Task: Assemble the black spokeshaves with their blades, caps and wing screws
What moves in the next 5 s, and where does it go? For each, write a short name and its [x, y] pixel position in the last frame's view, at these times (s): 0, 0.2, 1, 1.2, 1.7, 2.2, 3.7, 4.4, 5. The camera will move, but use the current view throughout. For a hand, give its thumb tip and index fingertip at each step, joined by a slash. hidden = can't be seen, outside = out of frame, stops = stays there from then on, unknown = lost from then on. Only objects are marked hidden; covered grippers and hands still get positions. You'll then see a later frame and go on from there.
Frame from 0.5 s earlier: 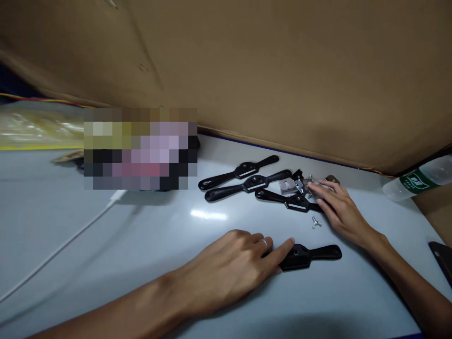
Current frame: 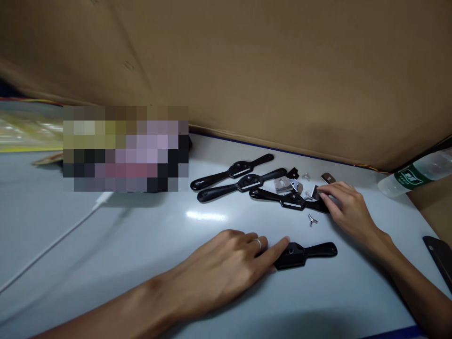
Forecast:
slotted steel blade: [310, 191] [312, 193] [321, 195] [321, 194] [321, 196] [320, 200] [288, 249] stops
left hand: [263, 257]/[287, 240] [264, 257]/[288, 240] [263, 256]/[288, 240] [262, 256]/[287, 240] [263, 257]/[286, 242] [276, 263]/[262, 267] [276, 265]/[269, 263] [276, 263]/[276, 256] [275, 264]/[276, 258]
right hand: [323, 194]/[315, 194] [325, 194]/[317, 193] [318, 198]/[327, 195] [317, 197]/[326, 194] [319, 202]/[327, 194] [324, 203]/[326, 208] [297, 238]/[283, 242] [302, 236]/[288, 237] [344, 199]/[340, 196]

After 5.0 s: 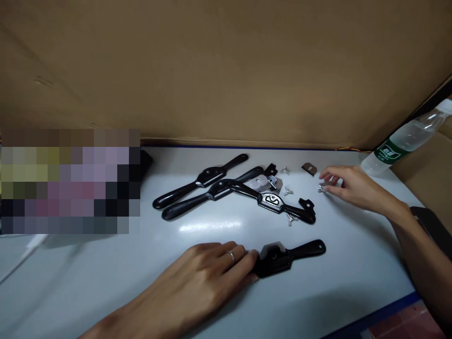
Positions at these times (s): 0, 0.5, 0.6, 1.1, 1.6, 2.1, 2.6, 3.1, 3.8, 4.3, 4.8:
silver wing screw: [321, 188] [321, 187] [316, 197] [277, 244] [270, 248] [268, 247] hidden hidden [273, 250] [273, 244] [273, 249]
left hand: [253, 270]/[258, 261] [252, 268]/[256, 261] [251, 268]/[256, 261] [252, 269]/[252, 265] [254, 271]/[252, 266] [254, 269]/[249, 269] [256, 267]/[257, 254] [254, 263]/[268, 240] stops
right hand: [326, 185]/[322, 184] [317, 190]/[321, 193] [311, 198]/[316, 201] [276, 245]/[278, 250] [272, 246]/[271, 253] [272, 247]/[270, 253] [271, 254]/[265, 259] [271, 254]/[264, 262] [277, 248]/[282, 266] [277, 242]/[282, 260] [274, 248]/[270, 258]

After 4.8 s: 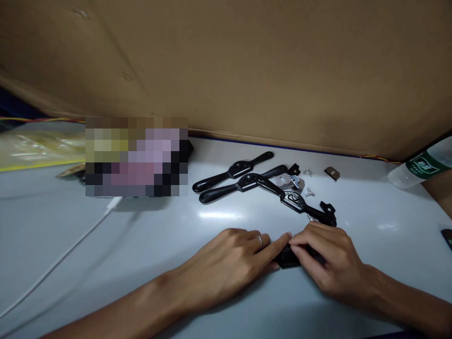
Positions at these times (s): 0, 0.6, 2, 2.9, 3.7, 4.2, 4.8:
right hand: [297, 245]/[293, 254] [294, 253]/[306, 267] [311, 237]/[297, 238] [313, 239]/[312, 252] [315, 240]/[311, 252] [312, 236]/[304, 245] [310, 239]/[306, 250]

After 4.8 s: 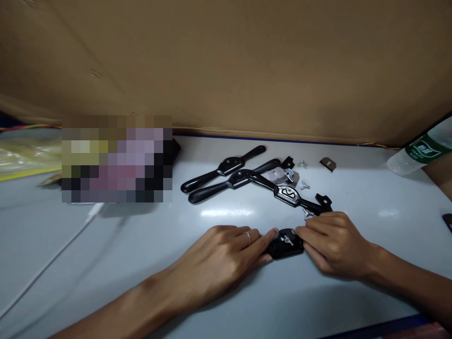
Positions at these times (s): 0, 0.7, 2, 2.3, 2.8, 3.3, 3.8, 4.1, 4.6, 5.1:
right hand: [305, 233]/[302, 244] [309, 230]/[287, 226] [304, 240]/[286, 240] [305, 240]/[292, 248] [304, 241]/[294, 250] [306, 239]/[295, 249] [307, 230]/[306, 244] [307, 231]/[306, 245] [309, 230]/[295, 231] [305, 243]/[292, 250]

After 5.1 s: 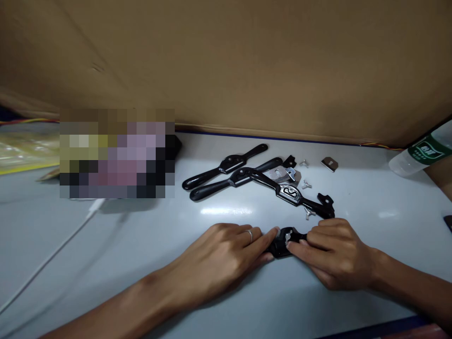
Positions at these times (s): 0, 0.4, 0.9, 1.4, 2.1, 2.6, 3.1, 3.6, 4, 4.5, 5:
black spokeshave body: [286, 245] [288, 245] [289, 245] [288, 246] [283, 249] [283, 247] [282, 247] [282, 247] [282, 250] [282, 239] [281, 232]
silver wing screw: [287, 238] [287, 237] [287, 239] [287, 239] [287, 241] [287, 239] [286, 241] [286, 241] [286, 244] [285, 234] [284, 229]
slotted steel blade: [288, 230] [288, 230] [288, 230] [288, 230] hidden hidden hidden hidden hidden [283, 227] [282, 222]
left hand: [271, 252]/[278, 231] [271, 251]/[278, 231] [268, 252]/[277, 234] [268, 252]/[277, 234] [270, 255]/[278, 236] [270, 255]/[278, 235] [270, 253]/[278, 235] [269, 253]/[280, 234] [269, 256]/[280, 238] [268, 249]/[257, 246] [264, 241]/[251, 240]
right hand: [307, 242]/[293, 250] [310, 235]/[292, 236] [310, 221]/[312, 229] [302, 229]/[291, 228] [285, 242]/[301, 251] [291, 245]/[292, 244] [288, 242]/[298, 247] [282, 243]/[301, 252] [284, 243]/[301, 255] [310, 229]/[303, 225] [324, 193]/[317, 192]

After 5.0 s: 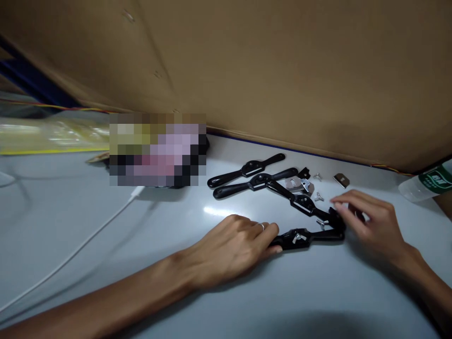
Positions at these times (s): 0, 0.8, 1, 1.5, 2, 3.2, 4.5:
black spokeshave body: [296, 240] [295, 239] [296, 241] [299, 250] [304, 251] [338, 177] [340, 181]
black spokeshave body: [302, 203] [303, 203] [302, 206] [276, 223] [276, 224] [276, 225] [271, 226]
silver wing screw: [322, 224] [322, 224] [323, 225] [310, 241] hidden [307, 247] [307, 247]
silver wing screw: [299, 237] [296, 234] [296, 237] [299, 244] [305, 247] [344, 174] [343, 177]
slotted steel blade: [297, 231] [294, 228] [295, 230] [297, 238] [301, 239] hidden hidden
slotted steel blade: [342, 180] [319, 200] [317, 202] [298, 220] stops
left hand: [281, 246]/[265, 245] [279, 243]/[265, 245] [279, 243]/[265, 246] [281, 249]/[267, 253] [284, 254]/[268, 253] [268, 224]/[281, 208] [245, 188]/[250, 174]
right hand: [337, 208]/[330, 206] [330, 207]/[318, 198] [326, 212]/[314, 203] [325, 223]/[309, 216] [320, 259]/[319, 245] [340, 184]/[350, 193] [341, 203]/[336, 200]

